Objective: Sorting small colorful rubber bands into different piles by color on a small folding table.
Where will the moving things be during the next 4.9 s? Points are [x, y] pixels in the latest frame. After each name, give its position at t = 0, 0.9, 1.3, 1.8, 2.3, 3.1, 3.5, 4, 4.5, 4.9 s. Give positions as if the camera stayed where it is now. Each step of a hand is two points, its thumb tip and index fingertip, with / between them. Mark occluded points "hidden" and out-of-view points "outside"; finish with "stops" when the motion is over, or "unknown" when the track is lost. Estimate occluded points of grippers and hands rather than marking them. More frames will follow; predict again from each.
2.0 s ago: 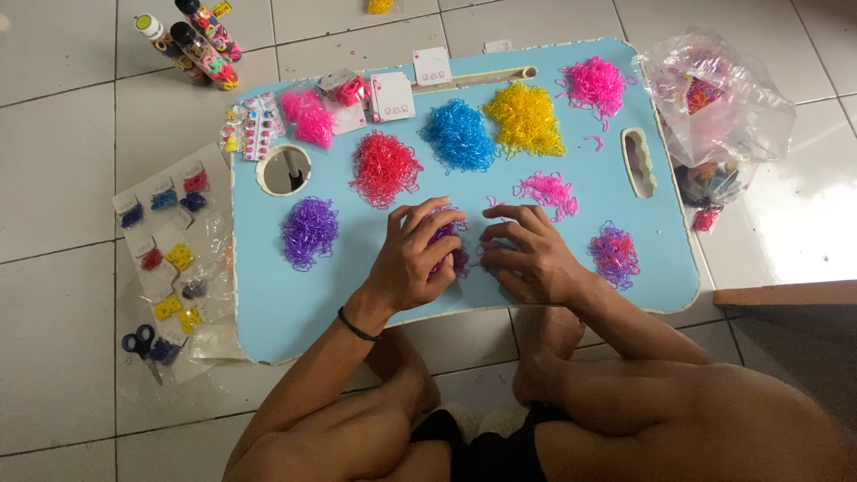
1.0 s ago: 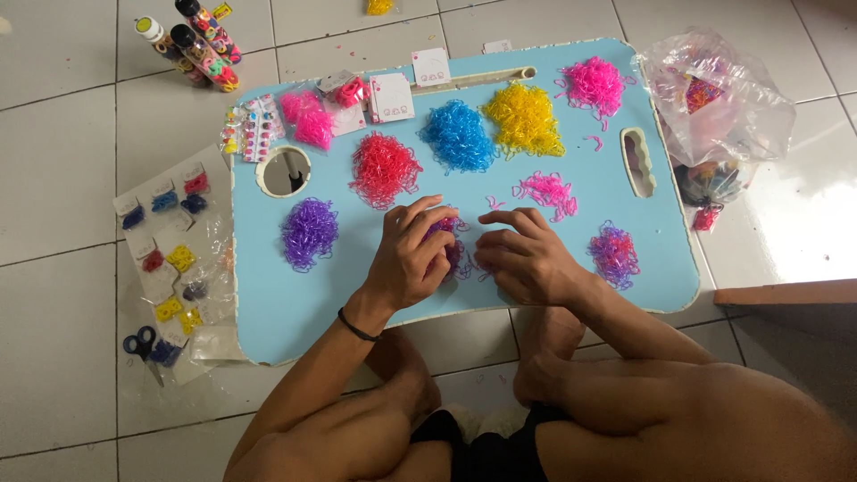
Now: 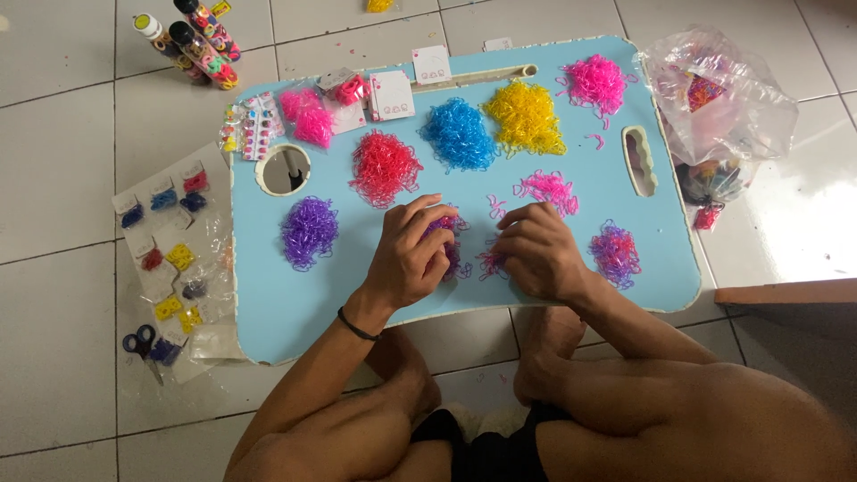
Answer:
left hand: [445, 246]/[452, 243] [459, 270]/[473, 257] [464, 278]/[477, 267] [464, 271]/[471, 259] [464, 271]/[481, 255] [461, 267]/[474, 255] [463, 269]/[480, 255] [467, 273]/[487, 254] [463, 264]/[477, 250] [467, 264]/[484, 245]
right hand: [508, 250]/[493, 251] [519, 236]/[498, 235] [515, 238]/[497, 238] [516, 240]/[497, 242] [515, 263]/[489, 247] [497, 280]/[486, 250] [495, 280]/[483, 253] [497, 268]/[489, 236] [498, 275]/[489, 253] [497, 285]/[488, 268]

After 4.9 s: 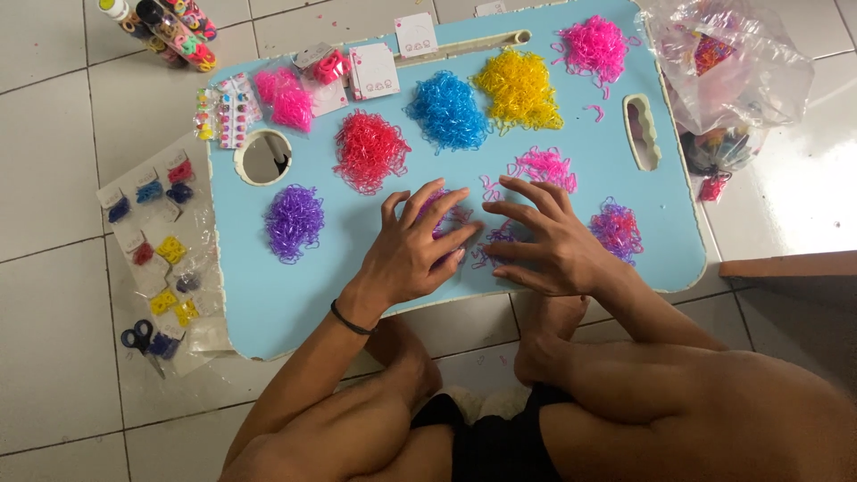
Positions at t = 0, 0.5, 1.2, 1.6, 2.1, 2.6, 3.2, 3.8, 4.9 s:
left hand: [460, 250]/[477, 229] [456, 247]/[469, 230] [453, 242]/[462, 222] [451, 240]/[456, 228] [445, 241]/[447, 241] [453, 260]/[448, 263] [456, 261]/[450, 263] [450, 243]/[457, 239] [455, 246]/[460, 237]
right hand: [492, 271]/[482, 253] [487, 256]/[480, 220] [485, 273]/[473, 236] [486, 257]/[480, 213] [487, 273]/[480, 239] [487, 289]/[473, 250] [488, 286]/[476, 257] [479, 284]/[475, 256] [508, 244]/[493, 241]

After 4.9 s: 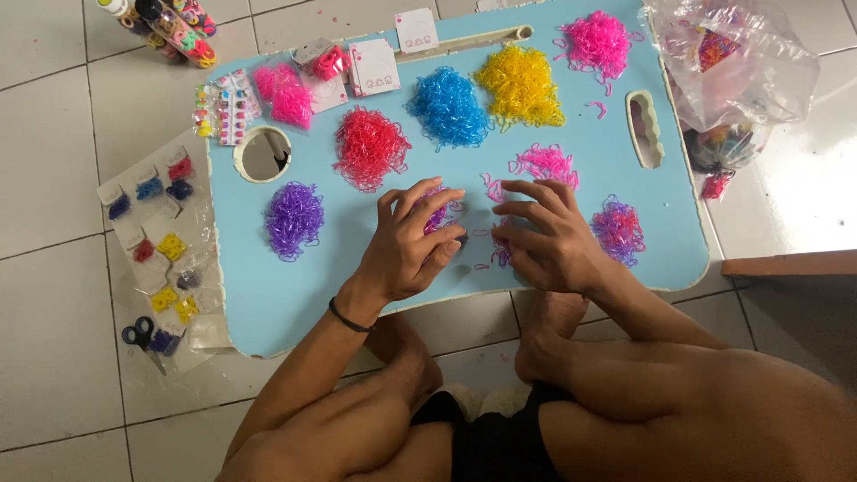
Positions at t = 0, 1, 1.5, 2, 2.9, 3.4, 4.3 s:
left hand: [455, 243]/[460, 233] [446, 240]/[462, 221] [443, 235]/[449, 233] [466, 258]/[462, 251] [456, 243]/[465, 227] [462, 247]/[462, 232] [460, 238]/[464, 213]
right hand: [509, 241]/[493, 238] [510, 251]/[488, 248] [513, 239]/[497, 239] [497, 248]/[486, 239] [494, 247]/[484, 233] [482, 252]/[477, 225] [486, 260]/[486, 239]

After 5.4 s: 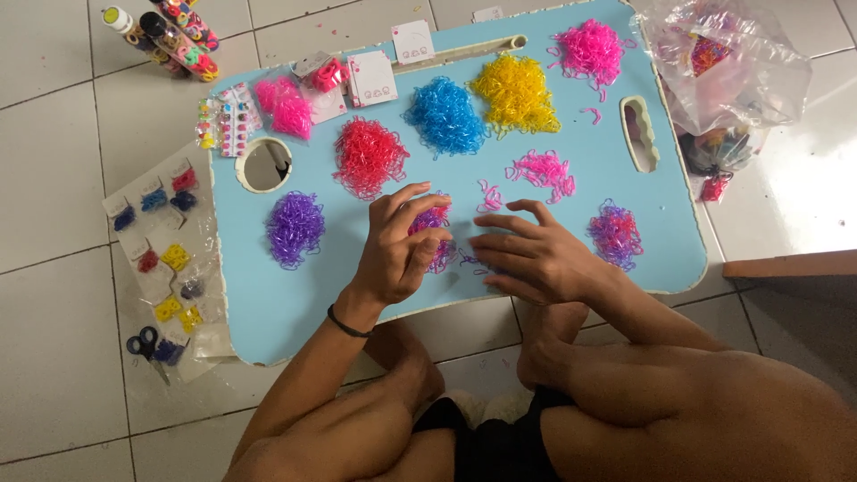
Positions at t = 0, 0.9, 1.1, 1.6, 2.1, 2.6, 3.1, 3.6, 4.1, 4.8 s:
left hand: [436, 241]/[451, 241] [452, 253]/[464, 241] [444, 251]/[441, 259] [458, 268]/[450, 272] [448, 258]/[453, 258] [452, 252]/[454, 255] [453, 255]/[452, 260] [436, 239]/[446, 245] stops
right hand: [482, 281]/[473, 255] [485, 275]/[473, 254] [477, 273]/[473, 246] [484, 259]/[478, 232] [485, 260]/[478, 237] [477, 298]/[460, 263] [479, 276]/[470, 241] [483, 282]/[477, 257] [477, 260]/[475, 220] [477, 278]/[465, 242]

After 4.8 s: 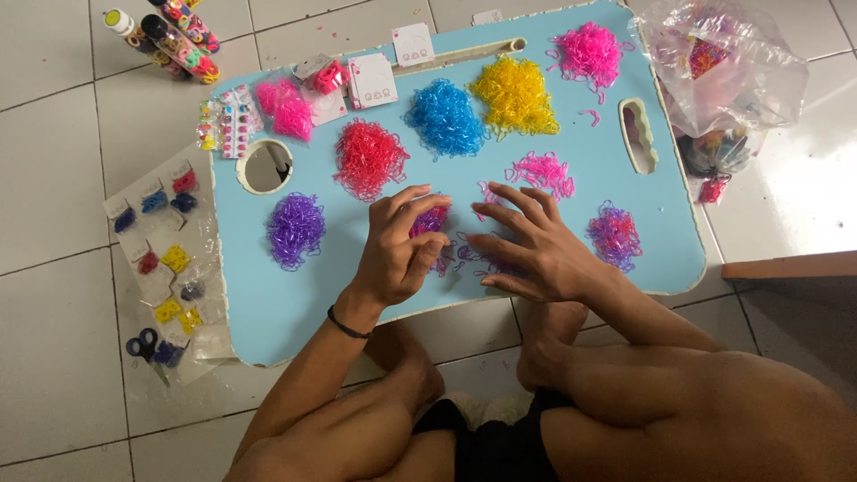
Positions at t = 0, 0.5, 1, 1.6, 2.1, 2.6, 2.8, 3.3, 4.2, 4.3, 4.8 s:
left hand: [441, 243]/[448, 246] [439, 250]/[445, 255] [441, 256]/[433, 267] [444, 255]/[436, 271] [441, 250]/[448, 257] [448, 254]/[440, 266] [455, 258]/[447, 266] [439, 245]/[447, 250] [465, 261]/[471, 243] [460, 260]/[471, 239] [443, 235]/[438, 251]
right hand: [477, 280]/[465, 245] [475, 301]/[452, 262] [475, 300]/[463, 269] [482, 291]/[476, 265] [474, 306]/[452, 270] [483, 305]/[465, 264] [476, 303]/[456, 257] [474, 296]/[456, 251] [480, 258]/[478, 218] [480, 260]/[476, 222] [482, 277]/[482, 253]

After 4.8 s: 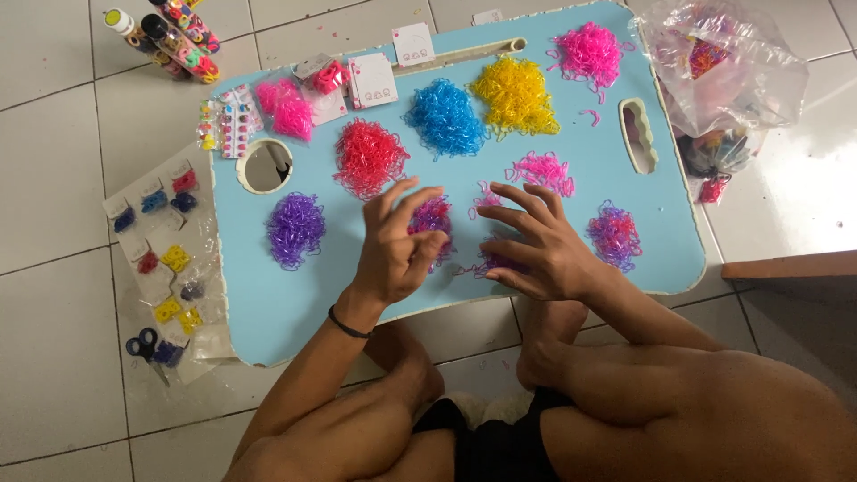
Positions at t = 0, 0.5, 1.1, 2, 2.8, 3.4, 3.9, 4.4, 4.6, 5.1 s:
left hand: [443, 235]/[438, 251] [444, 246]/[450, 249] [444, 240]/[442, 249] [454, 252]/[459, 246] [450, 248]/[462, 238] [451, 259]/[456, 261] [457, 270]/[454, 268] [458, 261]/[458, 257] [455, 259]/[456, 258] [461, 264]/[469, 250]
right hand: [482, 277]/[482, 253] [479, 278]/[471, 244] [477, 280]/[471, 246] [514, 237]/[494, 232] [481, 282]/[473, 261] [483, 285]/[468, 260] [488, 268]/[484, 257] [492, 263]/[490, 260] [492, 262]/[483, 258] [496, 253]/[484, 247]

